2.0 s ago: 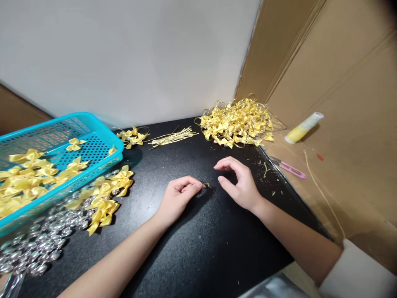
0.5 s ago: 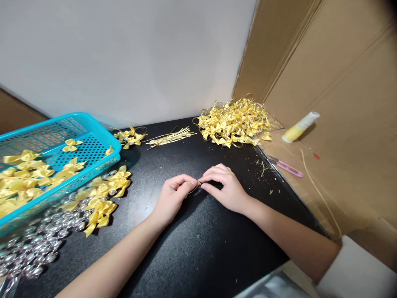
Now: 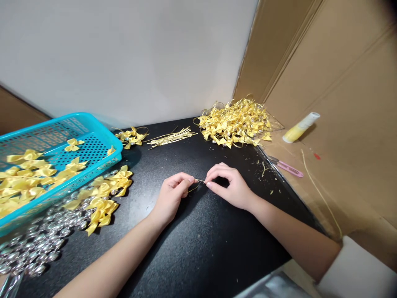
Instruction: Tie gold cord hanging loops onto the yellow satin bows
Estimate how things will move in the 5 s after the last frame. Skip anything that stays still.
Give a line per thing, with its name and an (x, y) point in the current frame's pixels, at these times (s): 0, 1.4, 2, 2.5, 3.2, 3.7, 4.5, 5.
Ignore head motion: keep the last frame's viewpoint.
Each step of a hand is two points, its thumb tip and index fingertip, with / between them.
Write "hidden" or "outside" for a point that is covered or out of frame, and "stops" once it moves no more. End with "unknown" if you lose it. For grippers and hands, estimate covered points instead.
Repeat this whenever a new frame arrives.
gold cord: (197, 185) (204, 181) (205, 179) (205, 179) (206, 179) (206, 178) (206, 191) (206, 194)
left hand: (192, 179)/(193, 185) (192, 179)/(194, 186) (192, 179)/(193, 186) (190, 180)/(191, 187) (191, 180)/(190, 187) (191, 182)/(190, 189) (207, 192)/(208, 194) (207, 191)/(205, 196)
right hand: (207, 183)/(207, 187) (217, 181)/(218, 185) (219, 178)/(221, 183) (220, 177)/(222, 181) (222, 175)/(224, 180) (223, 173)/(225, 179) (207, 185)/(210, 190) (210, 187)/(211, 190)

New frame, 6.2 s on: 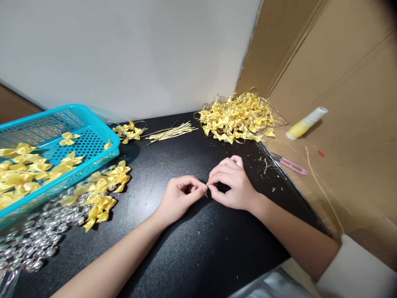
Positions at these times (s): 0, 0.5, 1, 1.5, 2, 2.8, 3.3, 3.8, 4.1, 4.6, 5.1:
gold cord: (206, 192) (205, 193) (205, 190) (215, 198) (226, 207) (222, 228) (222, 231) (222, 237) (222, 228) (222, 222) (222, 222)
yellow satin bow: (97, 210) (97, 210) (97, 210) (97, 210) (97, 210) (97, 210) (110, 215) (171, 201) (200, 184) (199, 179) (202, 180)
left hand: (206, 189)/(205, 194) (205, 189)/(203, 196) (205, 187)/(203, 193) (215, 212)/(214, 222) (234, 254)/(231, 250) (98, 236)/(100, 224) (102, 227)/(107, 226) (173, 203)/(171, 190) (209, 191)/(205, 182) (201, 183)/(201, 175) (204, 187)/(204, 181)
right hand: (210, 183)/(212, 188) (213, 179)/(215, 185) (211, 181)/(207, 183) (203, 178)/(193, 195) (227, 159)/(238, 173) (207, 190)/(205, 200) (210, 198)/(224, 209) (199, 211)/(200, 225) (203, 192)/(217, 206) (204, 190)/(220, 202) (207, 195)/(227, 200)

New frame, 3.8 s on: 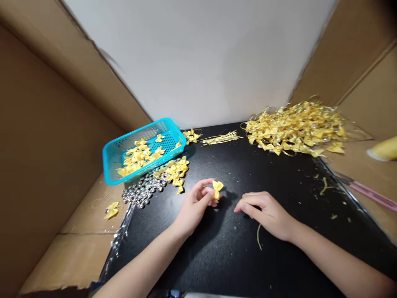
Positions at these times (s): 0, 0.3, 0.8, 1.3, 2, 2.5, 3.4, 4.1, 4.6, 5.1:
gold cord: (258, 234) (260, 227) (260, 221) (260, 222) (261, 224) (261, 224) (261, 224) (259, 224) (258, 222) (256, 214)
yellow satin bow: (217, 190) (242, 182) (241, 178) (244, 179) (247, 181) (247, 182) (248, 183) (249, 186) (249, 187) (241, 175)
thin metal needle: hidden hidden (248, 186) (247, 188) (248, 190) (248, 189) hidden (237, 186) hidden hidden
left hand: (218, 191)/(216, 182) (249, 191)/(246, 183) (242, 183)/(242, 176) (245, 187)/(245, 182) (248, 191)/(247, 185) (249, 191)/(248, 186) (251, 192)/(250, 188) (238, 187)/(238, 183) (242, 192)/(245, 188) (237, 183)/(237, 176)
right hand: (239, 203)/(238, 218) (244, 190)/(256, 208) (245, 189)/(260, 204) (247, 195)/(267, 205) (248, 196)/(267, 203) (248, 196)/(267, 204) (248, 196)/(267, 204) (243, 192)/(253, 204) (244, 192)/(255, 204) (249, 186)/(251, 171)

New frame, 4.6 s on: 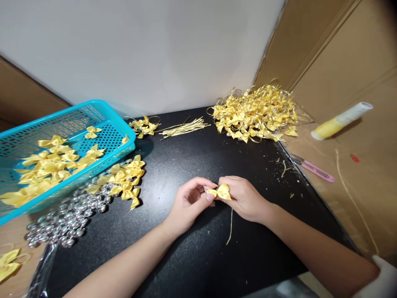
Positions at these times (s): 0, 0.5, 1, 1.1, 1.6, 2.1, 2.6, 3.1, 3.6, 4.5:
gold cord: (231, 224) (230, 217) (228, 217) (228, 217) (228, 216) (258, 159) (228, 173) (216, 187) (209, 183) hidden
yellow satin bow: (220, 192) (210, 178) (215, 183) (215, 183) (212, 182) (214, 178) (202, 176) (195, 175) stops
small silver bell: hidden hidden hidden hidden hidden hidden hidden (102, 211) (145, 199) (217, 187)
thin metal needle: hidden hidden hidden hidden hidden (322, 131) (256, 154) (234, 173) (215, 188) (218, 182)
left hand: (213, 196)/(216, 190) (207, 185)/(206, 176) (215, 192)/(214, 184) (216, 190)/(215, 185) (216, 187)/(213, 182) (213, 182)/(211, 180) (202, 184)/(203, 181) (104, 212)/(101, 214) (144, 205)/(147, 199) (213, 186)/(213, 175)
right hand: (215, 194)/(227, 202) (220, 187)/(221, 170) (218, 184)/(214, 189) (218, 184)/(214, 189) (214, 185)/(215, 188) (326, 128)/(323, 137) (259, 155)/(262, 154) (237, 169)/(238, 165) (219, 189)/(219, 186) (223, 188)/(230, 187)

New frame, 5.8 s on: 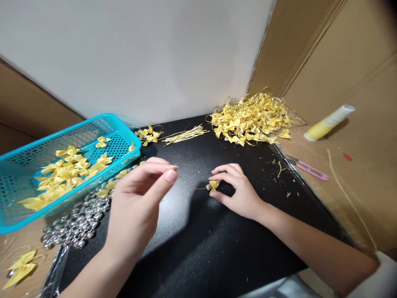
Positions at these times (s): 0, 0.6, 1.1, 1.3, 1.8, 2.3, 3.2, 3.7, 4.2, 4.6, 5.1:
gold cord: (200, 189) (223, 185) (238, 178) (237, 178) (231, 179) (225, 180) (215, 190) (215, 191) hidden hidden hidden
yellow satin bow: (214, 185) (214, 187) (213, 185) (212, 184) (208, 180) (209, 177) (213, 183) stops
thin metal needle: hidden (224, 183) (298, 153) (292, 155) (274, 148) (240, 166) (202, 186) (201, 186) hidden hidden hidden
left hand: (175, 173)/(174, 176) (215, 195)/(213, 180) (213, 191)/(213, 183) (211, 190)/(212, 182) (207, 185)/(207, 178) (211, 186)/(202, 174) (213, 188)/(207, 185) (213, 188)/(209, 188) (213, 188)/(208, 190) stops
right hand: (212, 192)/(210, 183) (229, 186)/(228, 189) (284, 160)/(280, 168) (291, 153)/(282, 165) (274, 160)/(278, 170) (237, 170)/(245, 185) (218, 187)/(231, 198) (218, 189)/(230, 199) (218, 189)/(230, 199) (217, 190)/(225, 203) (218, 190)/(227, 204)

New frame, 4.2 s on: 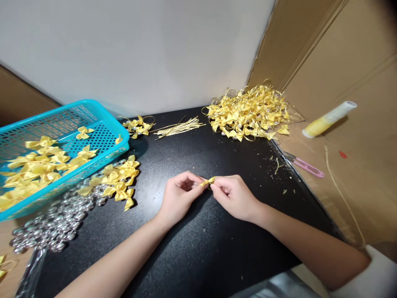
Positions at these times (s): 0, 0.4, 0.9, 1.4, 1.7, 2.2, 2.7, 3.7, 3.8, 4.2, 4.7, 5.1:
gold cord: hidden hidden hidden hidden hidden hidden hidden (218, 191) (218, 192) (222, 179) (226, 162) (222, 158)
thin metal needle: hidden hidden hidden hidden hidden hidden hidden hidden hidden hidden (253, 141) (270, 101)
left hand: (209, 186)/(203, 187) (211, 186)/(202, 189) (210, 185)/(200, 188) (209, 185)/(201, 188) (208, 185)/(201, 188) (208, 186)/(201, 190) (208, 188)/(203, 192) (206, 188)/(208, 195) (205, 187)/(206, 194) (206, 187)/(206, 194) (203, 183)/(200, 188) (209, 185)/(200, 185)

